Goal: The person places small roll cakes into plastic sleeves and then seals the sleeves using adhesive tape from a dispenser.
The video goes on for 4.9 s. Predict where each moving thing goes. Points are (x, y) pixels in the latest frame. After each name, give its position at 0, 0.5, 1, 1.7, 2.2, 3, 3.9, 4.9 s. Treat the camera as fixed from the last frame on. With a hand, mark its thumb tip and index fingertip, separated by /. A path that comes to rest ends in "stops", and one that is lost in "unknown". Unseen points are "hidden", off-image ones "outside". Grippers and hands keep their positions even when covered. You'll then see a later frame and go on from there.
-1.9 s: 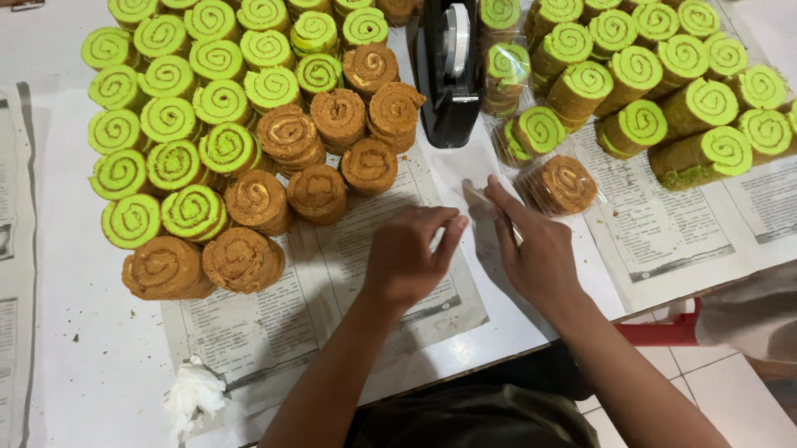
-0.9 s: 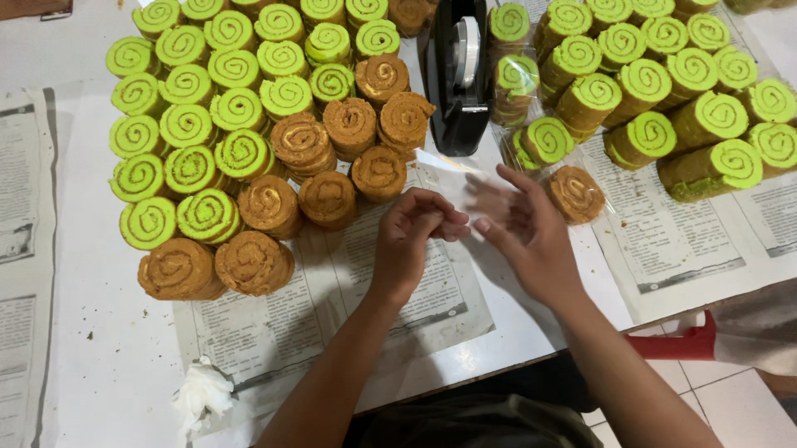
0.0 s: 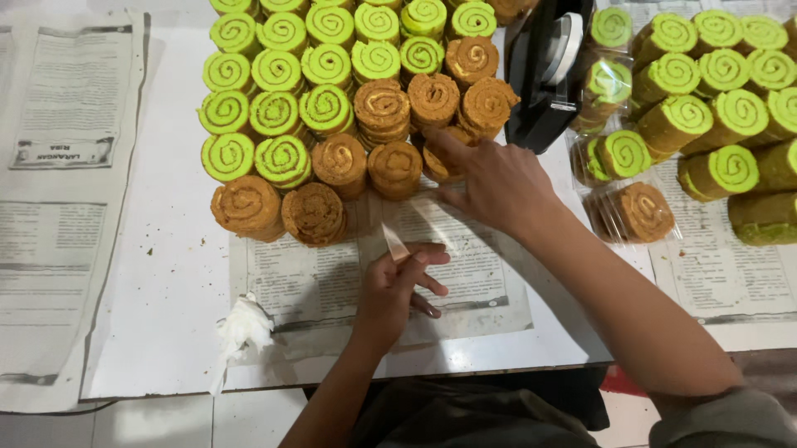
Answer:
brown roll cake slice: (446, 152) (443, 154) (457, 237) (452, 178) (456, 184) (442, 177) (458, 181) (464, 189)
clear plastic sleeve: (408, 246) (407, 235) (438, 255) (466, 168) (451, 170) (440, 167) (460, 168) (462, 171)
left hand: (423, 252)/(438, 248) (425, 241)/(438, 235) (421, 217)/(446, 223) (465, 172)/(458, 146) (462, 176)/(461, 157) (451, 164)/(447, 144) (471, 192)/(467, 149) (473, 193)/(472, 154)
right hand: (439, 190)/(435, 141) (440, 183)/(433, 142) (451, 269)/(443, 220) (464, 215)/(485, 117) (457, 213)/(470, 134) (468, 227)/(467, 201) (474, 185)/(467, 139) (481, 179)/(466, 150)

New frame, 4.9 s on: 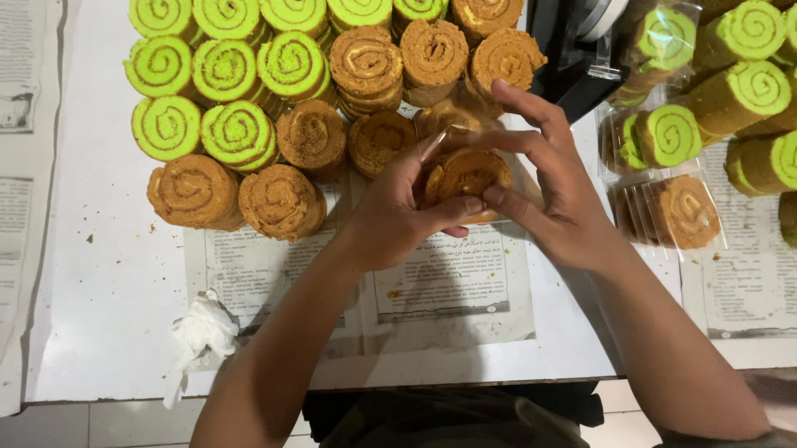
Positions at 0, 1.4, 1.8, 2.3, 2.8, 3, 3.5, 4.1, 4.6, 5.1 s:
brown roll cake slice: (467, 184) (484, 207) (460, 177) (462, 178) (469, 163) (470, 163) (485, 164) (489, 180) (470, 161) (465, 164)
clear plastic sleeve: (467, 172) (484, 179) (466, 174) (466, 173) (473, 160) (475, 159) (490, 160) (492, 175) (470, 159) (465, 162)
left hand: (480, 205)/(481, 145) (489, 226)/(490, 152) (478, 197)/(476, 141) (481, 200)/(476, 136) (486, 193)/(478, 129) (475, 187)/(475, 128) (489, 193)/(478, 147) (489, 179)/(479, 164) (469, 163)/(454, 145) (466, 167)/(449, 143)
right hand: (491, 186)/(474, 146) (518, 151)/(566, 54) (500, 175)/(488, 181) (496, 175)/(490, 179) (486, 180)/(492, 177) (484, 175)/(514, 151) (495, 168)/(510, 144) (493, 169)/(531, 117) (510, 164)/(524, 151) (494, 171)/(503, 158)

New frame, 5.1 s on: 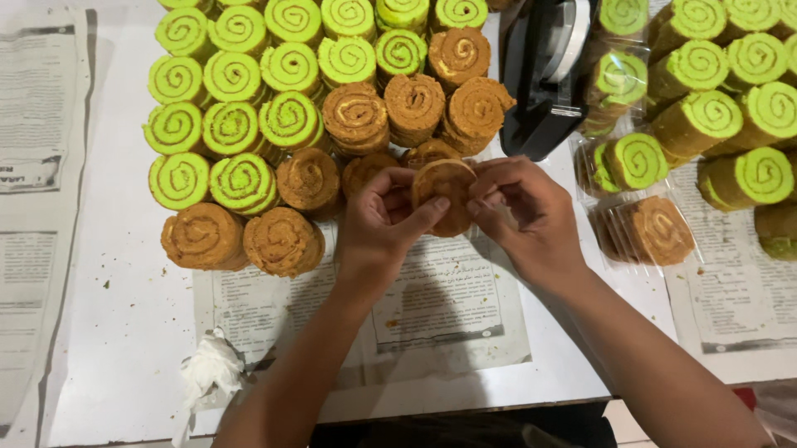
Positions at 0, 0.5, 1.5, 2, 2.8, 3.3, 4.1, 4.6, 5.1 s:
brown roll cake slice: (445, 197) (460, 217) (463, 223) (420, 187) (434, 196) (432, 203) (439, 209) (443, 211) (451, 196)
clear plastic sleeve: (445, 195) (460, 217) (464, 223) (420, 187) (438, 190) (435, 198) (443, 206) (446, 209) (451, 193)
left hand: (445, 199)/(430, 178) (457, 214)/(445, 205) (464, 220)/(452, 201) (429, 190)/(411, 172) (441, 206)/(421, 186) (448, 211)/(423, 195) (449, 217)/(423, 191) (450, 223)/(433, 188) (444, 195)/(418, 166)
right hand: (471, 202)/(477, 190) (579, 87)/(590, 107) (544, 168)/(550, 164) (453, 190)/(485, 115) (455, 197)/(468, 183) (457, 197)/(474, 180) (482, 186)/(478, 167) (482, 199)/(476, 209) (480, 186)/(473, 183)

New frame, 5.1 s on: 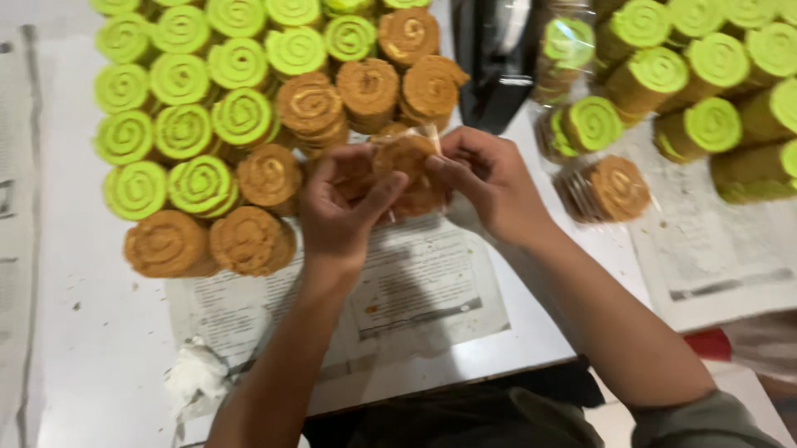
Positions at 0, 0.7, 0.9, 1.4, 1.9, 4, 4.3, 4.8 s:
brown roll cake slice: (408, 174) (624, 185) (620, 187) (629, 185) stops
clear plastic sleeve: (408, 172) (624, 185) (621, 187) (629, 187) stops
clear bag of plastic sleeves: hidden hidden hidden hidden outside outside (475, 178) (441, 231)
left hand: (403, 175)/(376, 149) (629, 195)/(591, 186) (634, 186)/(573, 180) (621, 190)/(586, 200) (555, 221)/(523, 228) (514, 174)/(517, 208) (418, 173)/(468, 165) (418, 266)/(418, 210)
right hand: (437, 161)/(431, 160) (658, 176)/(683, 168) (661, 170)/(675, 163) (648, 189)/(661, 147) (628, 191)/(661, 144) outside (507, 220)/(504, 207) (536, 88)/(514, 93)

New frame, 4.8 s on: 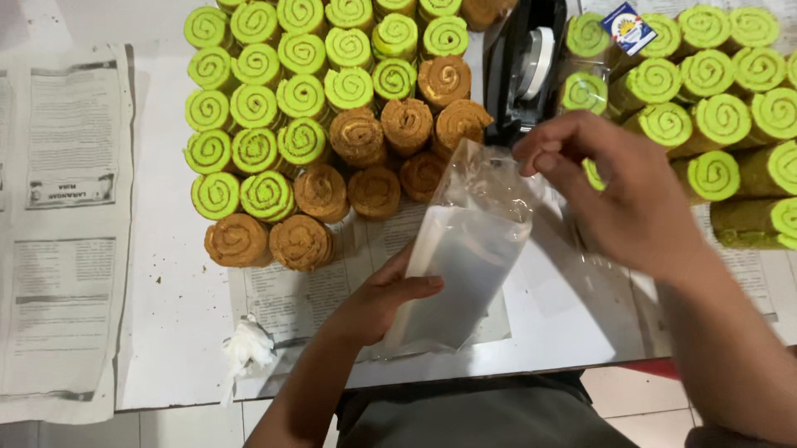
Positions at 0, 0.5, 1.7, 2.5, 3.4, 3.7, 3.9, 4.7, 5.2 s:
clear bag of plastic sleeves: (458, 259) (449, 265) (419, 317) (398, 320) (416, 287) (414, 287) (413, 297) (416, 316) (376, 346)
stack of clear plastic sleeves: hidden hidden hidden hidden hidden hidden hidden (492, 291) (513, 277)
left hand: (437, 282)/(441, 234) (428, 288)/(433, 233) (421, 312)/(433, 269) (401, 313)/(423, 263) (419, 266)/(440, 240) (423, 258)/(443, 235) (426, 271)/(441, 249) (422, 329)/(443, 286) (371, 363)/(389, 318)
right hand: (540, 166)/(523, 168) (517, 225)/(500, 217) (472, 300)/(466, 279) (461, 307)/(456, 293) (462, 271)/(464, 257) (467, 272)/(464, 261) (470, 289)/(458, 267) (546, 274)/(543, 246) (551, 258)/(543, 226)

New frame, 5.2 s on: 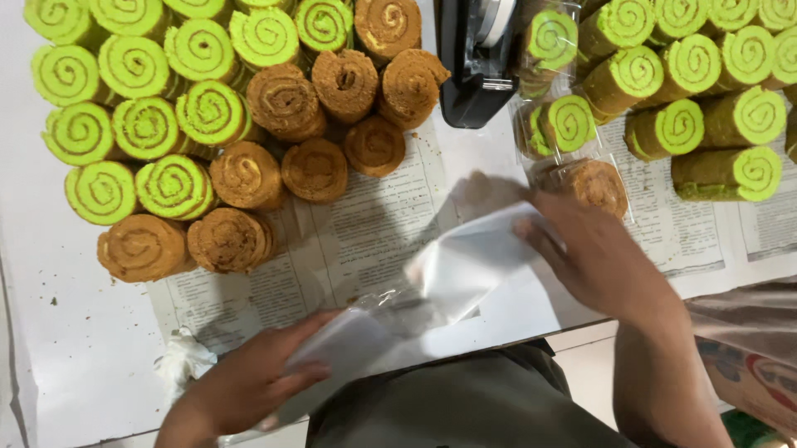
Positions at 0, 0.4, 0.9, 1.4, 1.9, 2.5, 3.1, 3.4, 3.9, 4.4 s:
clear bag of plastic sleeves: (334, 355) (267, 353) (12, 332) (53, 307) (36, 309) stops
stack of clear plastic sleeves: (479, 259) (471, 206) (471, 174) (480, 174) (495, 175) (487, 192) stops
clear plastic sleeve: hidden hidden hidden hidden hidden hidden hidden (479, 208) (362, 289) (348, 319)
left hand: (331, 370)/(347, 314) (255, 359)/(226, 309) outside (52, 306)/outside (22, 302)/outside (462, 280)/(452, 263) (447, 276)/(441, 259) (446, 278)/(434, 242) (337, 254)/(374, 240) (320, 290)/(359, 272)
right hand: (520, 235)/(509, 199) (480, 177)/(455, 146) (462, 212)/(436, 202) (465, 216)/(442, 200) (474, 222)/(454, 193) (471, 234)/(480, 190) (485, 233)/(484, 185) (495, 241)/(486, 192) (387, 268)/(370, 237) (289, 218)/(310, 155)

